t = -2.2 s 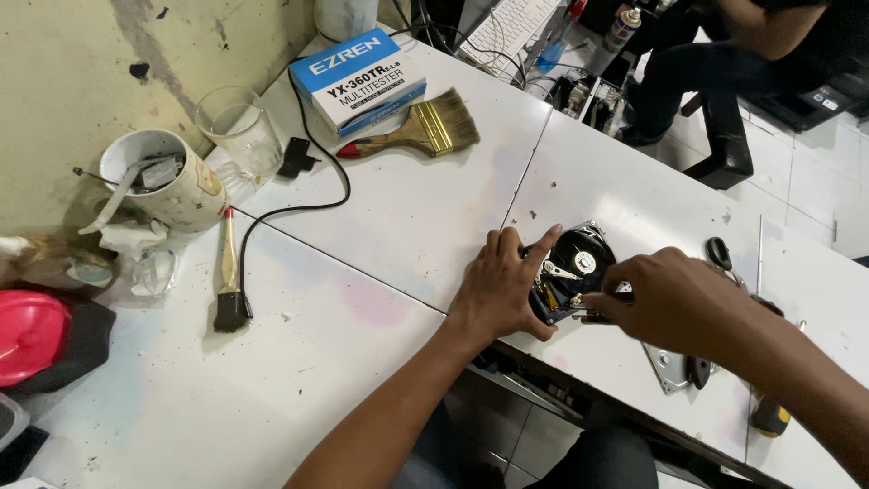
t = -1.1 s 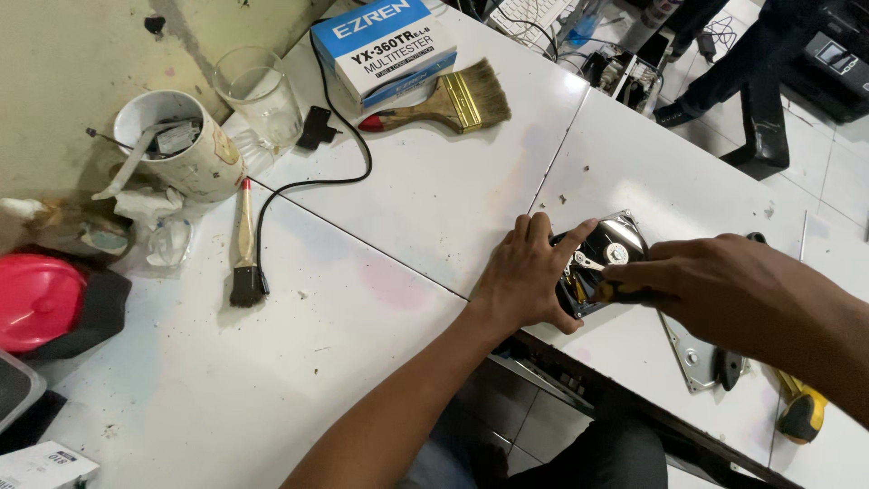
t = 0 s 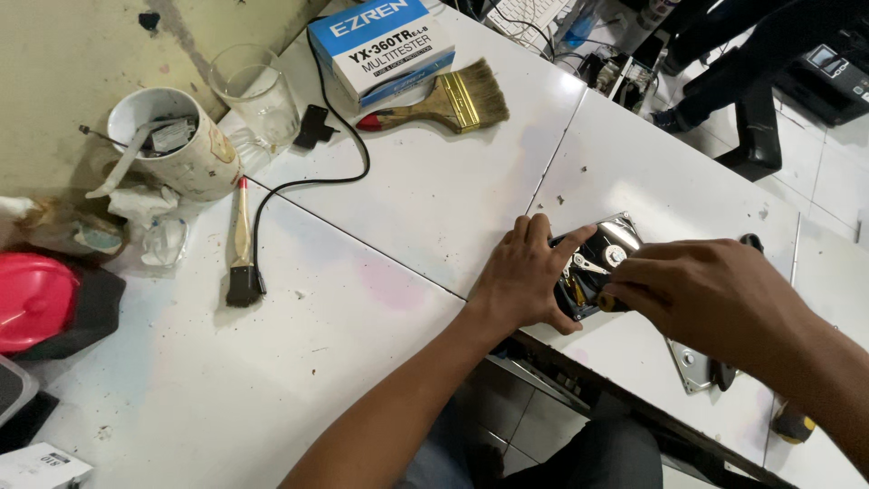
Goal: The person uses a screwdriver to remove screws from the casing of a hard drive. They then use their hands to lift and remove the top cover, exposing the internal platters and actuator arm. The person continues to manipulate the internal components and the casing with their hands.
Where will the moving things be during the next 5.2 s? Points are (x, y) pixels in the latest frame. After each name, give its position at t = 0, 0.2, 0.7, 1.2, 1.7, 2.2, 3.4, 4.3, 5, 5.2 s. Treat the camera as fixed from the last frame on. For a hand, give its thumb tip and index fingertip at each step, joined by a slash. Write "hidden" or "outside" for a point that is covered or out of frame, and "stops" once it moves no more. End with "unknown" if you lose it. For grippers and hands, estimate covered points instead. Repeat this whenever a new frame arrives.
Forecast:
open hard drive: (597, 266) (598, 267) (603, 266) (604, 265) (603, 263) (604, 260) (622, 277) (647, 292) stops
yellow and black folding screwdriver set: (625, 299) (642, 310) (659, 293) (658, 293) (651, 297) (658, 291) (723, 265) (670, 218) (647, 243) (651, 247)
left hand: (576, 337)/(589, 225) (574, 336)/(588, 225) (571, 329)/(577, 262) (571, 329)/(573, 259) (574, 329)/(578, 257) (577, 324)/(583, 254) (581, 339)/(601, 232) (540, 258)/(549, 245) (552, 263)/(552, 247) (548, 250)/(548, 243)
right hand: (619, 292)/(606, 287) (649, 334)/(611, 318) (638, 315)/(630, 271) (639, 302)/(696, 297) (644, 315)/(641, 291) (641, 312)/(674, 298) (745, 254)/(740, 258) (667, 236)/(673, 218) (654, 249)/(656, 232) (661, 254)/(664, 240)

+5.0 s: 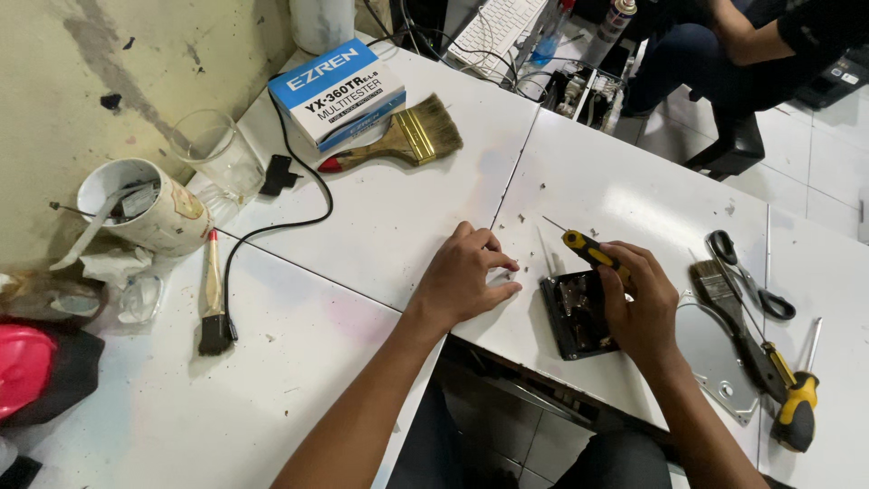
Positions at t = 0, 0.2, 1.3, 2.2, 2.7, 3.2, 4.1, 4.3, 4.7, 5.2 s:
open hard drive: (584, 314) (584, 314) (584, 314) (607, 316) stops
yellow and black folding screwdriver set: (599, 258) (604, 261) (700, 273) (692, 273) (687, 273) stops
left hand: (514, 285)/(513, 269) (509, 272)/(509, 265) (573, 323)/(576, 274) (572, 371)/(575, 293) (572, 369)/(573, 294) (571, 367)/(575, 293) (568, 363)/(580, 299) (567, 363)/(578, 303) (568, 367)/(568, 291) (568, 365)/(571, 289)
right hand: (606, 263)/(606, 246) (614, 267)/(614, 253) (734, 285)/(730, 283) (723, 286)/(716, 283) (721, 285)/(711, 284) (718, 285)/(708, 285) stops

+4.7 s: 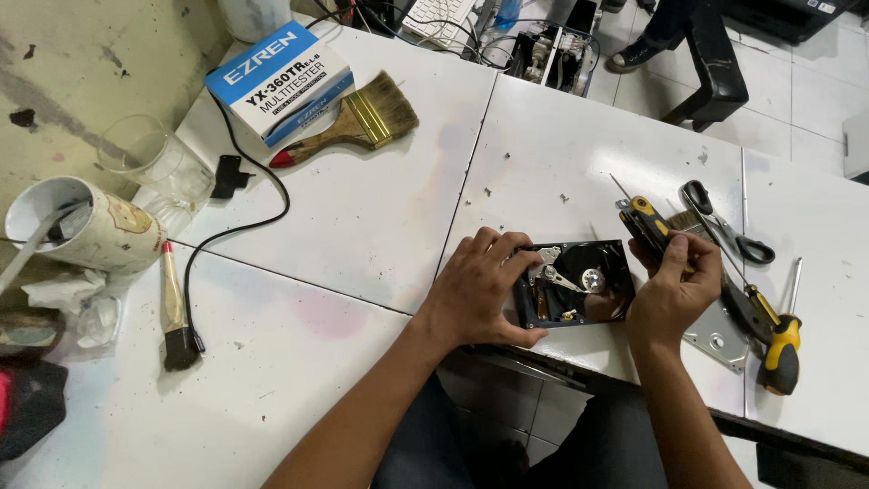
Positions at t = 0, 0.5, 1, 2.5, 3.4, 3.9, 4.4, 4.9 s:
yellow and black folding screwdriver set: (649, 232) (653, 232) (652, 232) (658, 228) (576, 287) (563, 284) stops
small screw: hidden hidden hidden hidden (476, 198) (495, 220) stops
left hand: (543, 338)/(536, 261) (543, 336)/(538, 259) (549, 214)/(549, 205) (486, 195)/(490, 177) (470, 207)/(466, 195) (488, 218)/(474, 211) (488, 218)/(478, 213) (487, 218)/(480, 205)
right hand: (683, 238)/(673, 240) (685, 240)/(674, 240) (684, 242)/(675, 239) (686, 238)/(679, 238) (618, 303)/(607, 300) (598, 299)/(586, 295) (591, 301)/(583, 294) (585, 304)/(578, 300)

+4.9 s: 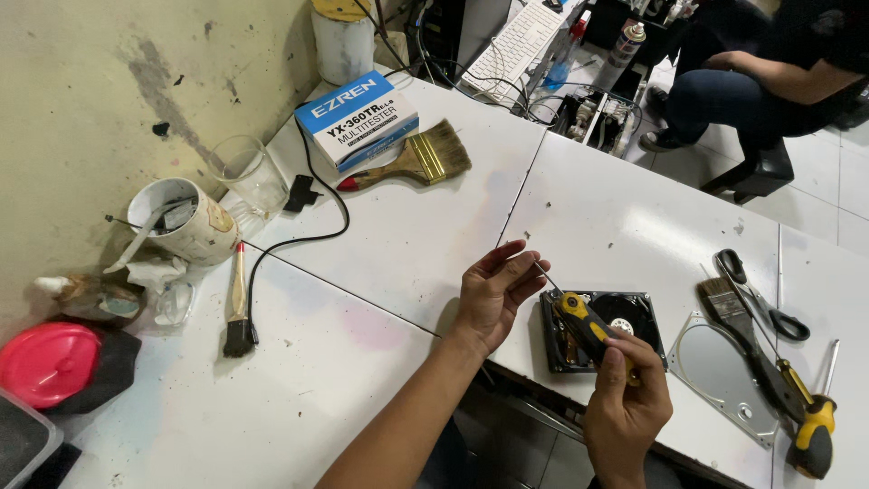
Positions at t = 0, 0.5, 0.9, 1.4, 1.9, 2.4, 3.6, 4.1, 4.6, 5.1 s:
yellow and black folding screwdriver set: (592, 330) (597, 331) (597, 332) (597, 330) (590, 330) (564, 326) (578, 361) (580, 374) (574, 379) (580, 386)
left hand: (530, 259)/(524, 246) (534, 263)/(530, 246) (521, 249)/(513, 235) (533, 263)/(532, 245) (496, 254)/(510, 263) (568, 268)/(575, 314) (603, 279)/(569, 345) (612, 293)/(579, 361) (613, 303)/(577, 371) (635, 327)/(565, 353)
right hand: (618, 351)/(610, 346) (630, 346)/(621, 346) (641, 342)/(627, 340) (637, 346)/(623, 332) (631, 341)/(618, 333) (598, 377)/(579, 344) (606, 427)/(578, 394) (623, 410)/(587, 383) (614, 412)/(572, 397) (625, 436)/(597, 422)

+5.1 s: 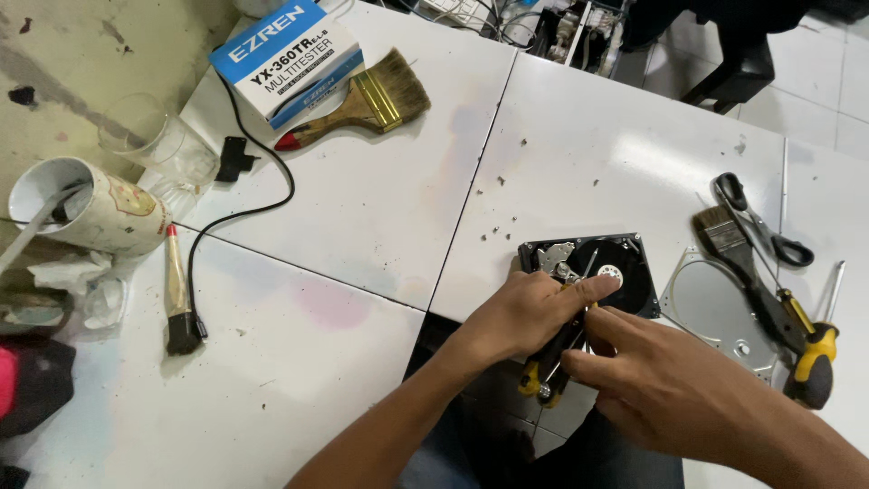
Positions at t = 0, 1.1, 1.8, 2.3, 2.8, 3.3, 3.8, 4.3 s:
yellow and black folding screwdriver set: (559, 348) (585, 368) (581, 339) (567, 328) (558, 328) (546, 306) (558, 319) (603, 384)
left hand: (617, 280)/(540, 315) (647, 377)/(574, 364) (626, 304)/(566, 339) (594, 265)/(539, 315) (580, 243)/(536, 315) (542, 217)/(508, 280) (571, 230)/(529, 303) (690, 382)/(592, 375)
right hand: (611, 392)/(581, 381) (647, 317)/(642, 307) (668, 300)/(651, 272) (660, 265)/(636, 266) (610, 286)/(610, 278) (544, 337)/(543, 310) (583, 334)/(595, 341) (675, 278)/(645, 299)

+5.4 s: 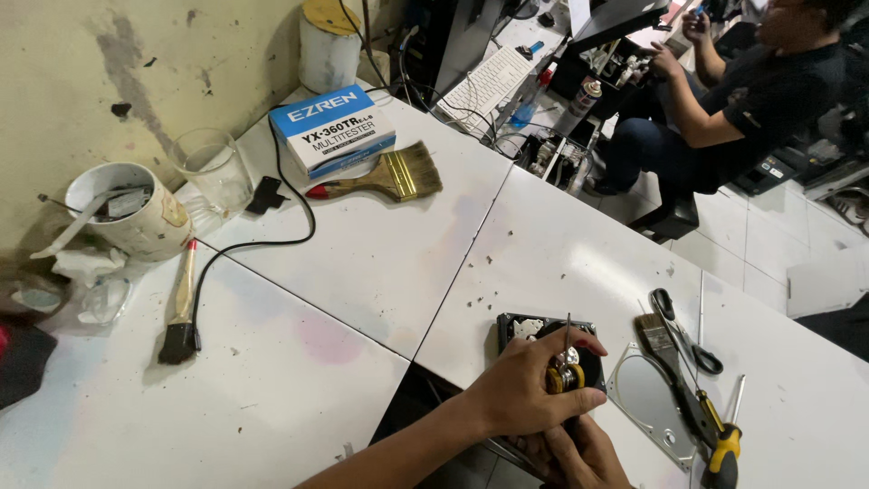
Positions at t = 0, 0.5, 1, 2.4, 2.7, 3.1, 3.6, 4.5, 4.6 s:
yellow and black folding screwdriver set: (569, 397) (569, 405) (569, 413) (572, 269) (572, 288) (571, 301) (603, 374) (630, 385) (632, 386)
small screw: hidden hidden hidden (518, 283) (519, 301) (525, 313) (515, 311) (527, 321) (529, 322)
left hand: (596, 398)/(598, 359) (631, 425)/(655, 419) (561, 343)/(604, 372) (511, 289)/(515, 270) (521, 309)/(517, 294) (521, 311)/(522, 308) (509, 310)/(510, 310) (526, 328)/(525, 324) (527, 328)/(525, 325)

